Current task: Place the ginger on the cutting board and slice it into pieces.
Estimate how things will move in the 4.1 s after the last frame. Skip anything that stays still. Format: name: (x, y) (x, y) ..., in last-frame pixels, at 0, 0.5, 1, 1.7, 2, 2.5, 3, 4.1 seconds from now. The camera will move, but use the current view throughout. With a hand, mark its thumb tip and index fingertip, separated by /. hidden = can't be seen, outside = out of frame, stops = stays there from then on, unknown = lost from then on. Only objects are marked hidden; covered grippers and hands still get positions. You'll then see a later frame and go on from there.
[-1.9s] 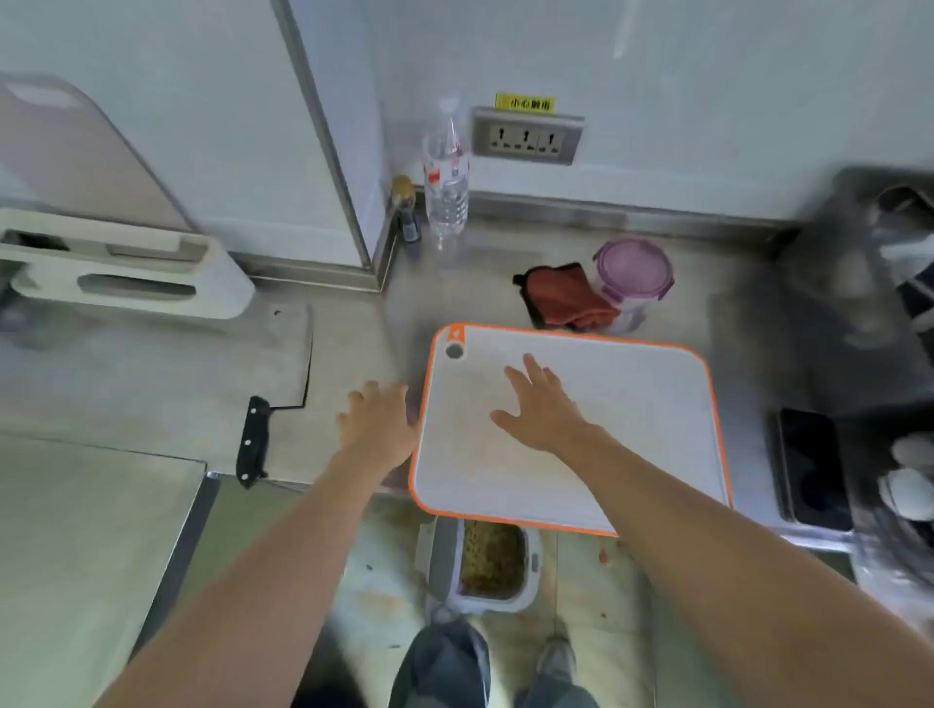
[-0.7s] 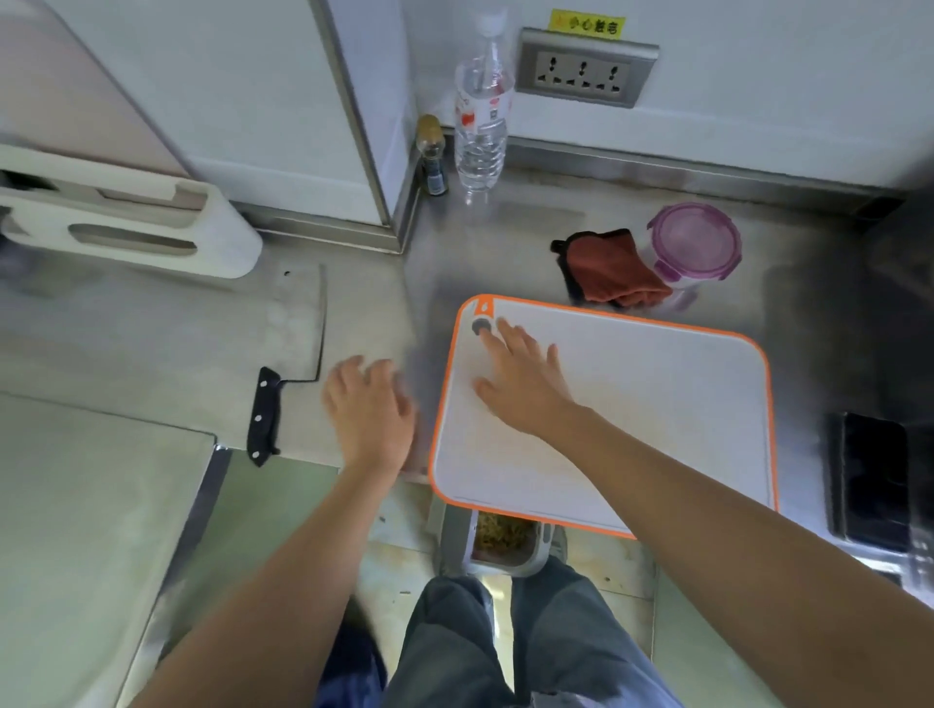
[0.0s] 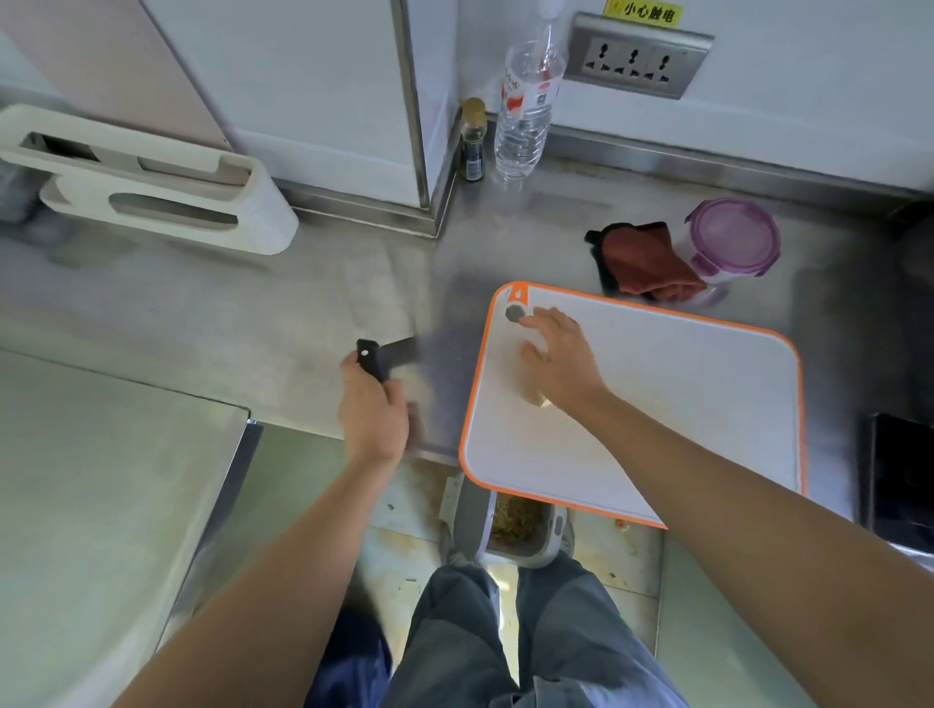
cleaver with black handle: (382, 321) (633, 326) (642, 377) (649, 394) (639, 391) (640, 400) (610, 389) (649, 395)
large chunk of ginger: (541, 396) (541, 396) (562, 376) (606, 409) (598, 407) (595, 406) (596, 407) (615, 405)
left hand: (381, 380)/(355, 354) (599, 404)/(611, 407) (581, 393)/(534, 370) (622, 423)/(572, 383) (621, 409)/(580, 408) (607, 404)/(573, 404) (608, 408)/(576, 405) (611, 385)/(602, 404)
right hand: (524, 343)/(522, 318) (615, 337)/(606, 344) (668, 388)/(661, 390) (674, 419)/(671, 417) (664, 415)/(669, 412) (671, 427)/(670, 422) (650, 427)/(642, 413) (671, 430)/(666, 410)

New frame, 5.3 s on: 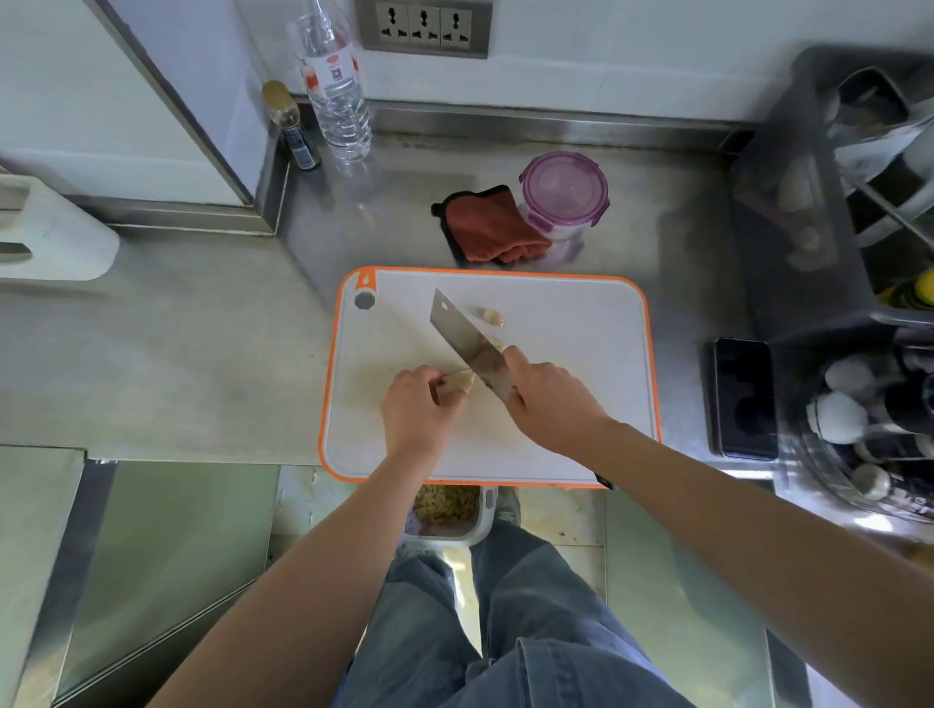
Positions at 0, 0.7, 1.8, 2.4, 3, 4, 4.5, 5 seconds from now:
cleaver with black handle: (483, 358) (467, 356) (475, 377) (477, 381) (466, 380) (557, 324) (505, 352) (496, 354)
large chunk of ginger: (454, 384) (460, 389) (455, 401) (457, 398) (455, 402) (439, 394) (390, 399) (367, 420)
small ginger trimming: hidden (490, 342) (490, 342) (490, 342) (490, 342) (490, 342) (455, 349) (417, 408)
left hand: (461, 383)/(443, 377) (460, 389)/(451, 382) (460, 394)/(441, 399) (459, 393)/(441, 398) (458, 395)/(441, 400) (452, 404)/(430, 389) (396, 408)/(379, 384) (375, 430)/(360, 402)
right hand: (517, 382)/(505, 355) (501, 384)/(494, 359) (509, 408)/(502, 391) (512, 414)/(504, 395) (506, 415)/(495, 403) (583, 354)/(576, 344) (539, 381)/(522, 342) (510, 398)/(503, 362)

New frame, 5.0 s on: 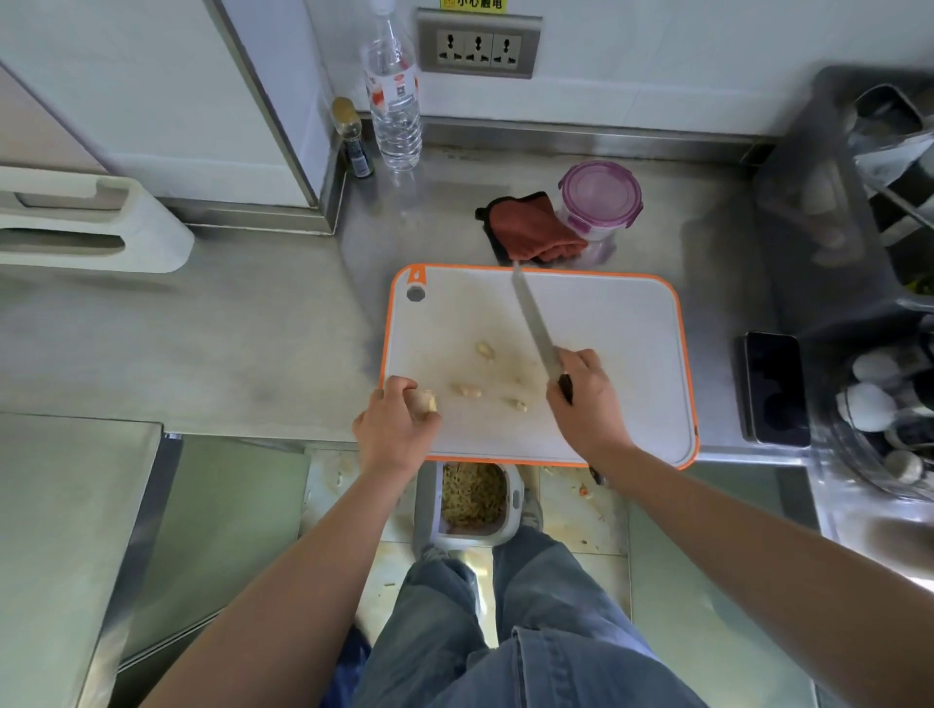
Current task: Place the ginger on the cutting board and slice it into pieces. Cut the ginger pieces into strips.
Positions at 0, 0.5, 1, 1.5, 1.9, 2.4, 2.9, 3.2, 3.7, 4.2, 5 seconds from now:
cleaver with black handle: (543, 339) (503, 365) (605, 361) (633, 339) (502, 294) (506, 386) (405, 365) (418, 360) (429, 365) (395, 364) (393, 362)
large chunk of ginger: (420, 401) (423, 414) (495, 381) (552, 370) (557, 369) stops
small ginger trimming: (517, 403) (517, 403) (517, 403) (517, 403) (520, 408) (523, 413) (422, 378) (433, 388) (445, 374) (475, 376) (503, 366)
left hand: (429, 410)/(414, 384) (429, 421)/(410, 392) (513, 387)/(487, 358) (565, 374)/(547, 338) (533, 307)/(533, 335) (497, 409)/(496, 430) (395, 376)/(392, 379) (404, 377)/(399, 376) (416, 370)/(421, 384) (385, 375)/(389, 392) (381, 369)/(384, 381)
right hand: (557, 379)/(549, 346) (518, 407)/(513, 373) (619, 387)/(610, 388) (648, 369)/(641, 360) (555, 380)/(532, 332) (563, 393)/(551, 347) (530, 386)/(515, 338) (504, 389)/(486, 351) (456, 386)/(445, 352) (489, 372)/(482, 358) (507, 374)/(483, 352)

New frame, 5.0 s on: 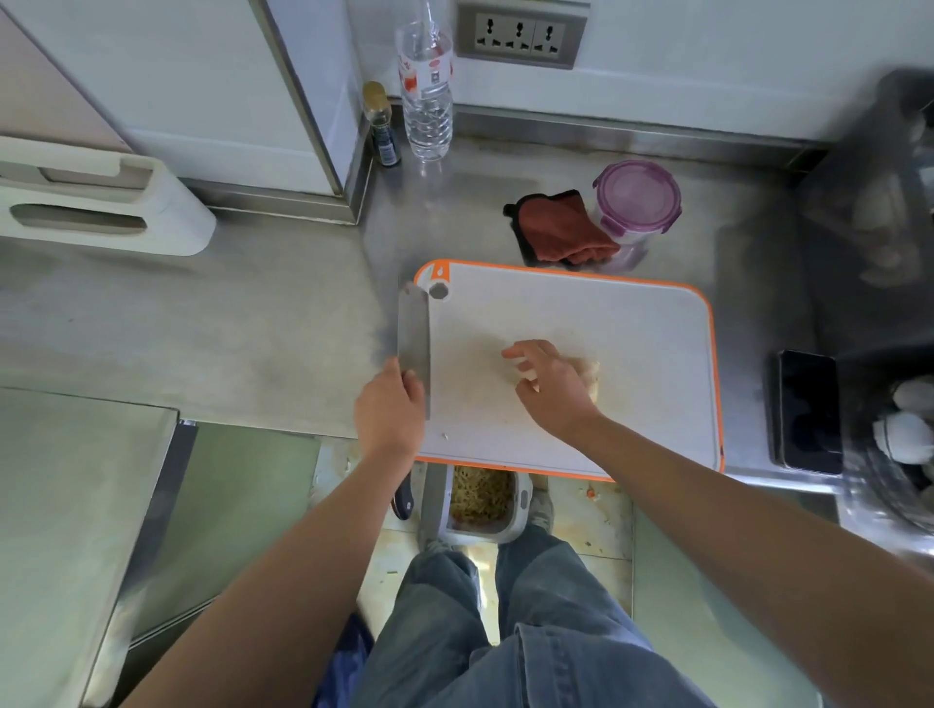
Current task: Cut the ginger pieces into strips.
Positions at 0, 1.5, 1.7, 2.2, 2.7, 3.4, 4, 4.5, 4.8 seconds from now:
cleaver with black handle: (413, 362) (393, 369) (389, 367) (448, 324) (471, 327) (480, 326) (456, 330) (435, 345) (442, 348)
small ginger trimming: (418, 329) (418, 329) (418, 329) (418, 329) (418, 329) (418, 329) (402, 340) (388, 346) (388, 346)
small ginger trimming: (525, 372) (507, 372) (477, 366) (396, 349) (396, 349) (389, 351) (383, 352) (377, 359) (377, 359)
left hand: (401, 369)/(403, 381) (378, 383)/(376, 394) (379, 379)/(379, 393) (448, 347)/(456, 363) (382, 371)/(367, 372) (385, 365)/(375, 331) (379, 371)/(383, 363) (356, 389)/(357, 376) (359, 391)/(364, 382)
right hand: (529, 381)/(505, 356) (501, 373)/(483, 353) (468, 358)/(462, 363) (477, 382)/(457, 342) (505, 358)/(487, 337) (516, 359)/(499, 338) (483, 366)/(469, 345) (457, 380)/(447, 355) (469, 380)/(455, 359)

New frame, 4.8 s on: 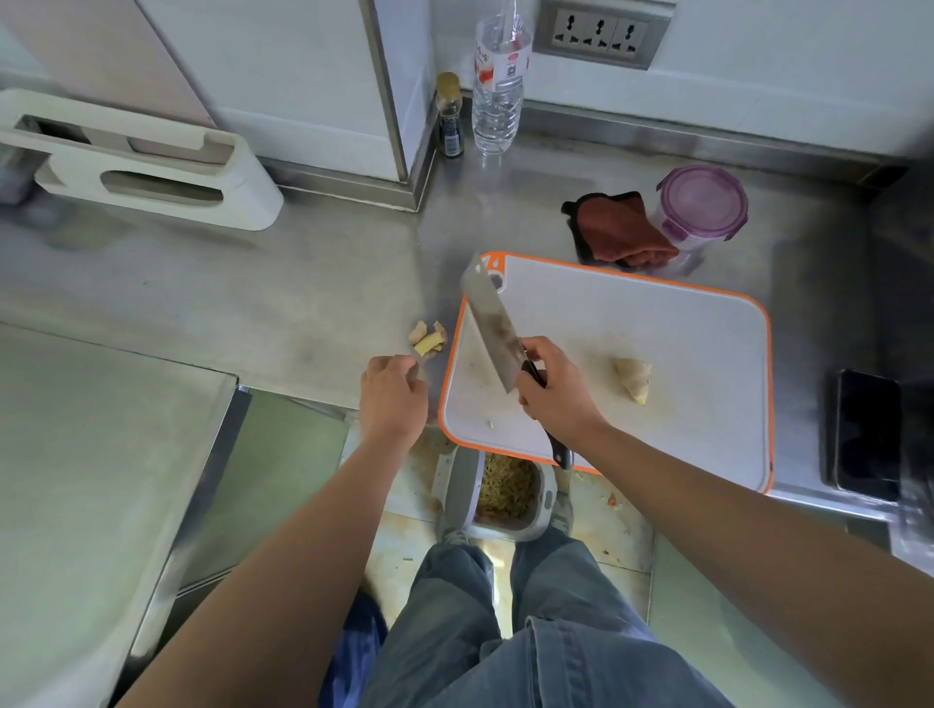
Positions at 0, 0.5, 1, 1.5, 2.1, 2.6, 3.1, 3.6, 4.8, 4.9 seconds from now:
cleaver with black handle: (498, 337) (554, 372) (519, 393) (475, 338) (623, 321) (679, 372) (672, 378) (681, 366) (666, 368) (665, 367)
left hand: (410, 374)/(415, 365) (428, 397)/(430, 390) (410, 408)/(419, 397) (391, 405)/(407, 396) (494, 363)/(508, 359) (647, 377)/(615, 390) (625, 392)/(621, 374) (645, 386)/(631, 380) (637, 390)/(632, 388) (639, 389)/(632, 390)
right hand: (522, 370)/(509, 349) (562, 401)/(567, 389) (525, 422)/(537, 411) (477, 364)/(482, 352) (640, 349)/(638, 342) (703, 398)/(701, 384) (692, 409)/(688, 392) (703, 391)/(705, 384) (693, 404)/(695, 390) (689, 403)/(690, 388)

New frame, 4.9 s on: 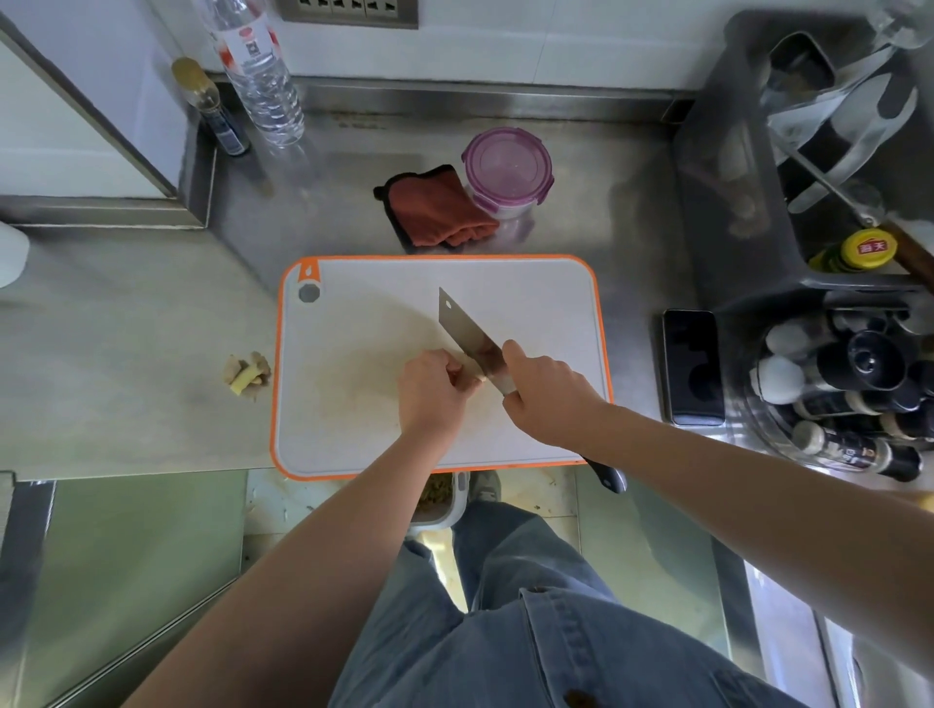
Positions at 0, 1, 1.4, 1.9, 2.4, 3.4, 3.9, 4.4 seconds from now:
cleaver with black handle: (486, 353) (493, 353) (492, 363) (483, 373) (476, 345) (468, 364) (471, 335) (481, 367)
large chunk of ginger: (466, 372) (464, 380) (465, 390) (463, 389) (456, 385) stops
left hand: (477, 377)/(468, 380) (475, 371)/(454, 367) (468, 375)/(446, 378) stops
right hand: (515, 385)/(513, 370) (511, 387)/(517, 375) (514, 381)/(514, 372) (510, 407)/(505, 390) (497, 378)/(496, 364) (499, 405)/(493, 383) (493, 367)/(493, 357) (512, 397)/(507, 381)

